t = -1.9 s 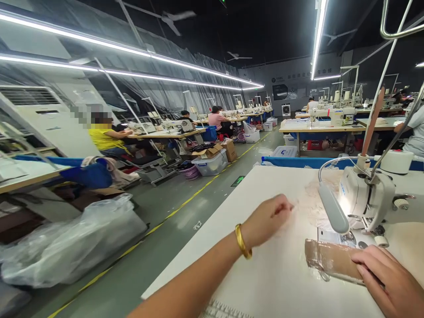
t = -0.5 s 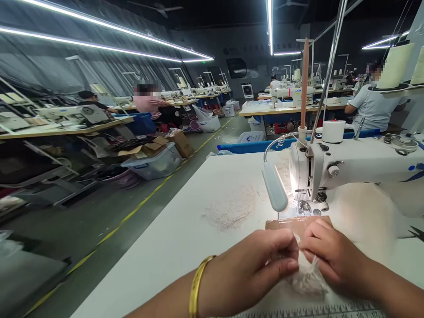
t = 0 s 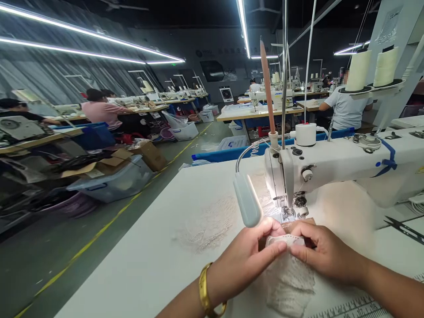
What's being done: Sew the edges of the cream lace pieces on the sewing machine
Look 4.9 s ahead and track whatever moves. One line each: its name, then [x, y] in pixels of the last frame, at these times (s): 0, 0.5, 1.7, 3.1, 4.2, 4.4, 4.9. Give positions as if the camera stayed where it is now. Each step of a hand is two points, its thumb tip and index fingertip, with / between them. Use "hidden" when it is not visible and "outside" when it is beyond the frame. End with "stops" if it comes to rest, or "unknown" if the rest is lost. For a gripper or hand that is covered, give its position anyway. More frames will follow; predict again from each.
cream lace piece: [289, 274] [287, 273] [273, 256] [275, 251] [279, 239] [278, 238] [283, 229]
left hand: [288, 242]/[282, 247] [284, 238]/[280, 251] [287, 232]/[275, 229] [276, 234]/[273, 245] [281, 235]/[283, 220] [281, 235]/[284, 220] [280, 239]/[282, 247]
right hand: [289, 249]/[294, 254] [292, 246]/[297, 246] [304, 242]/[301, 252] [303, 246]/[285, 248] [305, 244]/[284, 248] [305, 245]/[286, 249] [304, 244]/[289, 250]

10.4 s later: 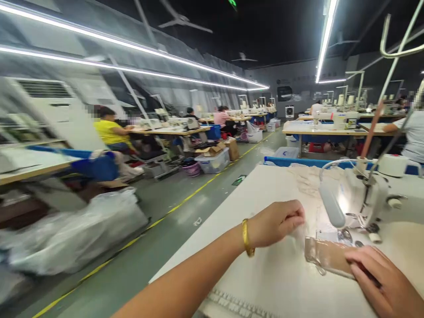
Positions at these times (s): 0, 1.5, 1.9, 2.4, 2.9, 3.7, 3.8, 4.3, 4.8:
cream lace piece: [299, 233] [352, 274] [352, 272] [327, 256] [328, 254] [334, 255] [339, 255] [337, 250] [337, 247]
left hand: [300, 219]/[299, 224] [349, 245]/[341, 256] [348, 245]/[337, 257] [340, 244]/[331, 240] [337, 231]/[330, 228] [335, 234]/[334, 244] [337, 240]/[333, 247] [339, 245]/[338, 237] [337, 245]/[338, 236]

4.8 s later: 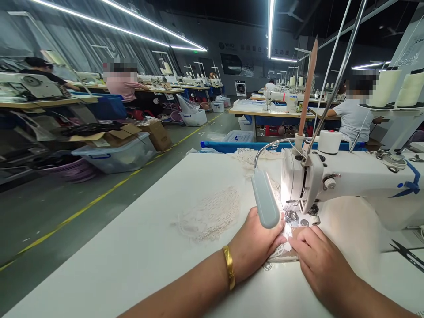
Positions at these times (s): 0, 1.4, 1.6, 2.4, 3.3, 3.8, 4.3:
cream lace piece: [282, 243] [286, 231] [286, 230] [282, 221] [266, 202] stops
cream lace piece: hidden hidden hidden hidden hidden [213, 218] [220, 231]
left hand: [284, 236]/[286, 226] [281, 235]/[286, 245] [280, 237]/[286, 246] [282, 229]/[286, 235] [249, 220]/[252, 218] [189, 213]/[191, 214] [224, 219]/[223, 223]
right hand: [308, 251]/[295, 260] [304, 244]/[291, 244] [303, 246]/[294, 254] [301, 239]/[288, 234] [304, 249]/[295, 239] unknown

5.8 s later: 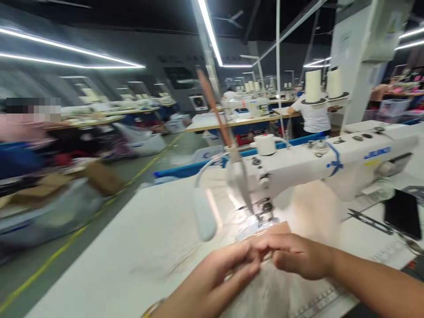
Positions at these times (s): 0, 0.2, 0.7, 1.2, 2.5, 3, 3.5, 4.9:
cream lace piece: [268, 287] [260, 277] [264, 278] [259, 283] [242, 271] [248, 269] [252, 267] [253, 252]
left hand: [258, 275]/[250, 290] [254, 243]/[245, 263] [257, 251]/[251, 264] [255, 249]/[250, 264] [241, 225]/[238, 229] [239, 244]/[243, 247] [253, 252]/[250, 257] [254, 249]/[254, 246]
right hand: [270, 267]/[251, 273] [258, 272]/[264, 265] [260, 261]/[266, 257] [258, 249]/[269, 251] [282, 255]/[268, 268] [281, 255]/[267, 269] [278, 254]/[257, 263] [275, 248]/[265, 260]

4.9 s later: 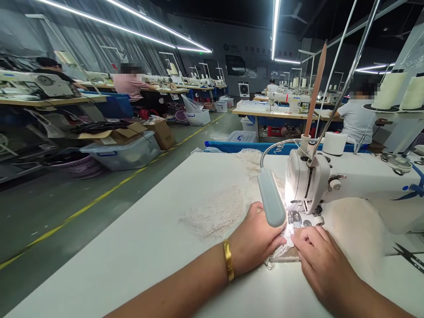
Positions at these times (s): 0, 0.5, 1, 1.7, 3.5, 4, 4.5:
cream lace piece: [282, 243] [287, 233] [288, 231] [286, 224] [267, 205] stops
cream lace piece: hidden hidden hidden hidden [220, 218] [219, 219] [239, 278]
left hand: [285, 241]/[285, 238] [284, 232]/[284, 245] [282, 239]/[287, 251] [286, 234]/[290, 243] [203, 223]/[208, 215] [205, 223]/[204, 224] [241, 246]/[240, 254]

